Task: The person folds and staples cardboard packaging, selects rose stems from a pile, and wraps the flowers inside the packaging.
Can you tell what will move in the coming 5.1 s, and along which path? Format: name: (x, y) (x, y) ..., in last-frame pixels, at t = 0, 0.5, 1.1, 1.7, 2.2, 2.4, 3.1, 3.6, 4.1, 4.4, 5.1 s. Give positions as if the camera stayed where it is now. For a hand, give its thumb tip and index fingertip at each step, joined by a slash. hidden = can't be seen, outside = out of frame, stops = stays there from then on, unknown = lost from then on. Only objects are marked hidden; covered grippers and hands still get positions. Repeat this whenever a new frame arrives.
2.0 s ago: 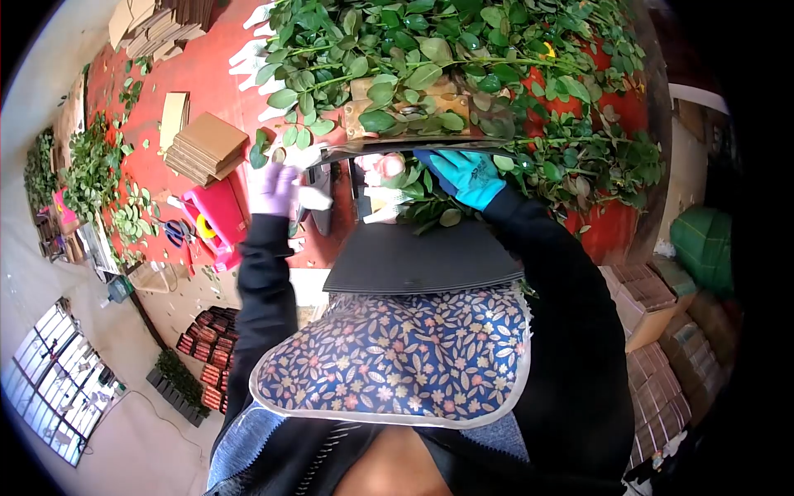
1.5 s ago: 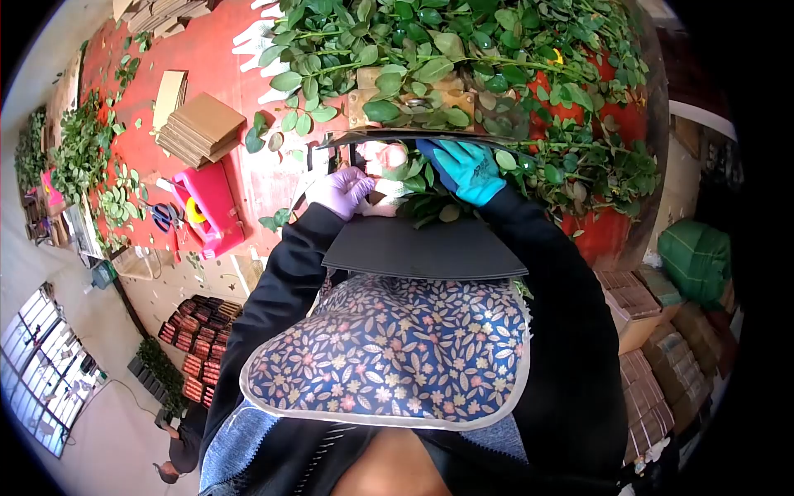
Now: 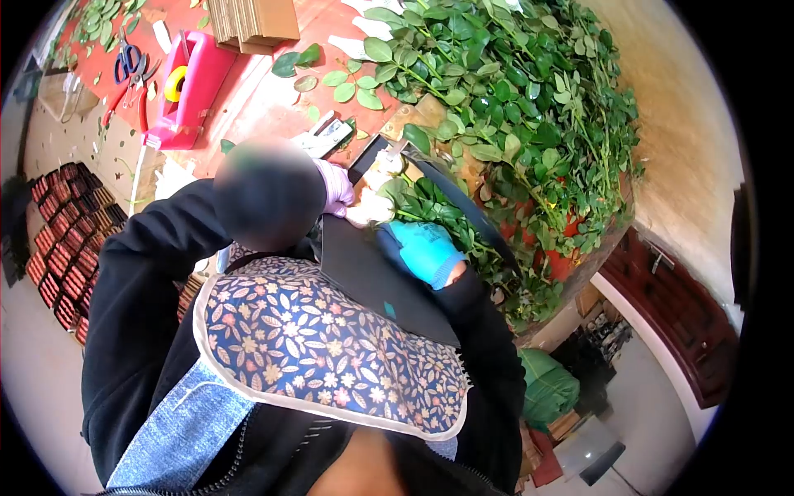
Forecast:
bunch of pale pink roses: (416, 208) (413, 210) (406, 207) (415, 208) (413, 196) (417, 198) (418, 213) (402, 222) (388, 220) stops
left hand: (341, 215)/(333, 206) (329, 177)/(323, 174) (186, 216)/(192, 208) (339, 217)/(353, 218) (344, 213)/(359, 217) (357, 215)/(366, 211) (352, 216)/(372, 212) (345, 214)/(367, 220) (355, 212)/(380, 214) (363, 205)/(381, 205) (362, 202)/(384, 207)
right hand: (385, 237)/(388, 232) (384, 236)/(385, 236) (373, 226)/(375, 219) (398, 217)/(402, 210) (379, 214)/(390, 213) (383, 215)/(391, 214) (419, 244)/(424, 236) (402, 207)/(407, 186) (398, 203)/(399, 199) (404, 202)/(406, 184) (412, 191)/(416, 171)

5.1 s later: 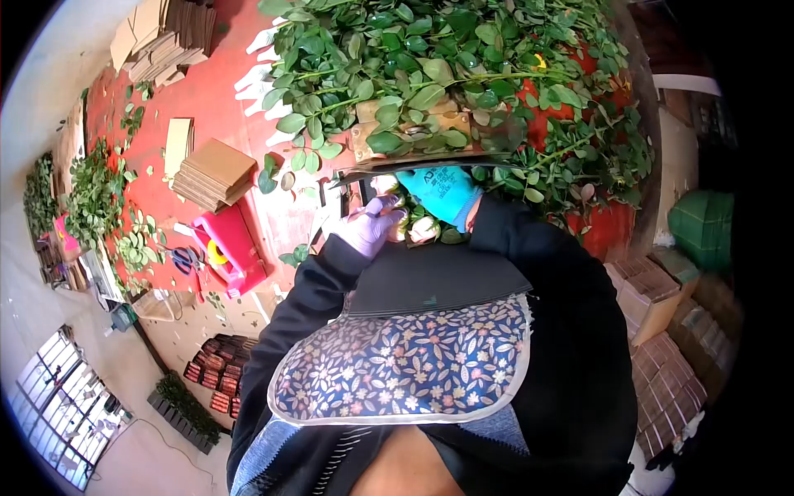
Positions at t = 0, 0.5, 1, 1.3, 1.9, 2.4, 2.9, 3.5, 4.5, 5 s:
bunch of pale pink roses: (418, 217) (422, 216) (434, 198) (433, 191) (442, 191) (436, 197) (435, 222) (430, 233) (432, 200) (432, 191)
left hand: (387, 223)/(403, 213) (389, 216)/(399, 193) (389, 216)/(400, 196) (390, 212)/(398, 196) (394, 230)/(401, 207) (389, 235)/(401, 209) (393, 202)/(396, 192) (383, 213)/(387, 201) (382, 189)/(384, 181) (381, 204)/(379, 194)
right hand: (414, 181)/(402, 165) (416, 187)/(404, 170) (447, 223)/(430, 208) (428, 222)/(415, 205) (413, 178)/(397, 155) (414, 181)/(403, 162) (412, 186)/(400, 168) (424, 216)/(414, 200) (409, 203)/(399, 187) (401, 207)/(409, 194)

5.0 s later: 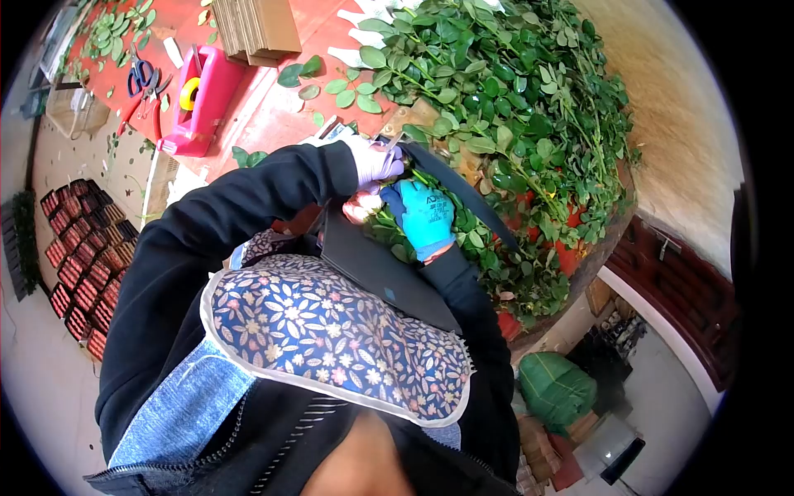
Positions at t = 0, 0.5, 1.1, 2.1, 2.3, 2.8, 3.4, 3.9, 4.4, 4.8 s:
bunch of pale pink roses: (397, 201) (402, 196) (405, 198) (385, 217) (383, 207) (388, 179) (384, 80) stops
left hand: (378, 182)/(385, 175) (381, 180)/(388, 171) (361, 212)/(374, 197) (353, 217)/(409, 180) (351, 215)/(403, 169) (352, 178)/(401, 139) (287, 199)/(306, 180) (322, 165)/(318, 161) (330, 176)/(329, 173) (380, 307)/(383, 305)
right hand: (388, 198)/(401, 194) (387, 220)/(388, 213) (385, 216)/(392, 215) (407, 212)/(415, 197) (408, 200)/(415, 170) (551, 367)/(559, 349) (380, 300)/(381, 300) (377, 316)/(379, 317) (373, 292)/(372, 289) (398, 317)/(391, 310)

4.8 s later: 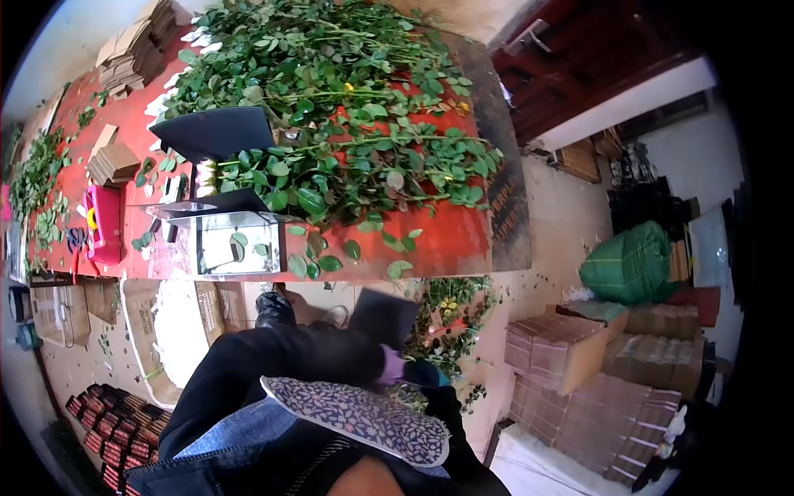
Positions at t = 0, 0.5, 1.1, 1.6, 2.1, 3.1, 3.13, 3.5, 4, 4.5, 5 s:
black corrugated sheet: (382, 321) (517, 332) (481, 306) (486, 121) (341, 202) (333, 248) (333, 247) (336, 244) (356, 219) (343, 229) (352, 230)
brown cardboard square: (119, 156) (119, 156) (119, 156) (119, 156) (119, 156) (119, 156) (119, 156) (139, 195) (332, 286) (323, 290) (317, 295)
left hand: (391, 379)/(395, 375) (440, 345)/(482, 279) (417, 315)/(421, 301) (227, 320)/(234, 308) (295, 296)/(285, 298) (177, 228)/(150, 229) (157, 216)/(124, 217) (117, 206)/(92, 197) (309, 296)/(304, 294) (310, 292)/(301, 287) (297, 302)/(286, 298)
right hand: (423, 370)/(414, 366) (550, 360)/(568, 347) (544, 315)/(560, 292) (617, 287)/(678, 264) (424, 323)/(410, 290) (337, 319)/(318, 276) (338, 321)/(318, 277) (339, 320)/(319, 276) (351, 313)/(335, 281) (330, 322)/(316, 278) (325, 318)/(310, 272)

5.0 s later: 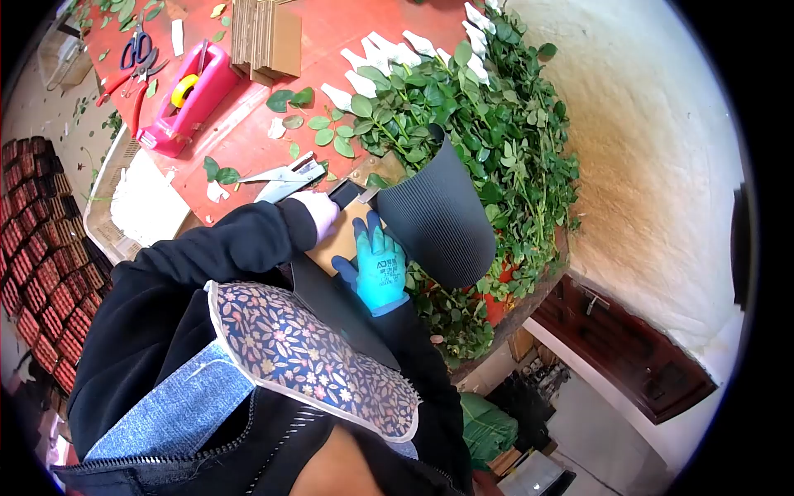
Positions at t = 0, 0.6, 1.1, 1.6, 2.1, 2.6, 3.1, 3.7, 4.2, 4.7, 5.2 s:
black corrugated sheet: (422, 223) (430, 225) (430, 225) (407, 242) (399, 232) (437, 231) stops
bunch of roses with white bud sleeves: hidden hidden (515, 137) (515, 137) (515, 137) (509, 120) (574, 119) (545, 111) (557, 143) (689, 184) (536, 135)
left hand: (331, 232)/(322, 221) (339, 246)/(366, 220) (341, 245)/(361, 224) (337, 249)/(361, 221) (339, 251)/(367, 222) (338, 250)/(359, 223) (343, 233)/(349, 232) (339, 250)/(356, 224) stops
right hand: (340, 259)/(361, 221) (340, 265)/(364, 232) (363, 288)/(368, 257) (418, 227)/(402, 216) (405, 224)/(395, 213) (489, 115)/(493, 107) (565, 156)/(578, 145) (547, 145)/(549, 137) (572, 179)/(573, 165) (673, 193)/(677, 182) (542, 171)/(546, 156)

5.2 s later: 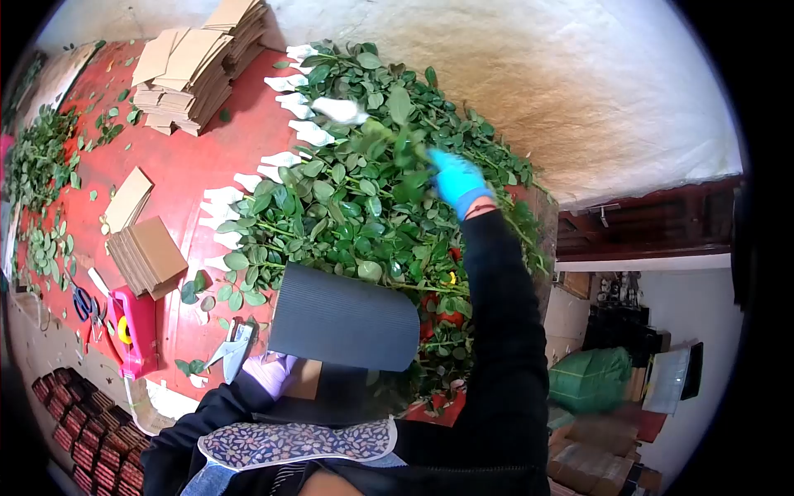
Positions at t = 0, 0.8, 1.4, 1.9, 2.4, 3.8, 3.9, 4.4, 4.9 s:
bunch of roses with white bud sleeves: (404, 144) (348, 206) (373, 174) (351, 202) (379, 182) (364, 376) (356, 384) stops
left hand: (294, 379)/(297, 351) (293, 372)/(296, 353) (293, 374)/(291, 362) (293, 379)/(298, 350) (293, 374)/(298, 350) (299, 386)/(307, 360) (295, 396)/(303, 372) (280, 387)/(282, 363) (285, 393)/(294, 375)
right hand: (432, 174)/(426, 155) (380, 205)/(371, 187) (406, 192)/(400, 172) (389, 206)/(381, 189) (403, 190)/(400, 175) (411, 397)/(400, 381) (399, 401)/(390, 388) (401, 396)/(389, 378) (395, 389)/(383, 375)

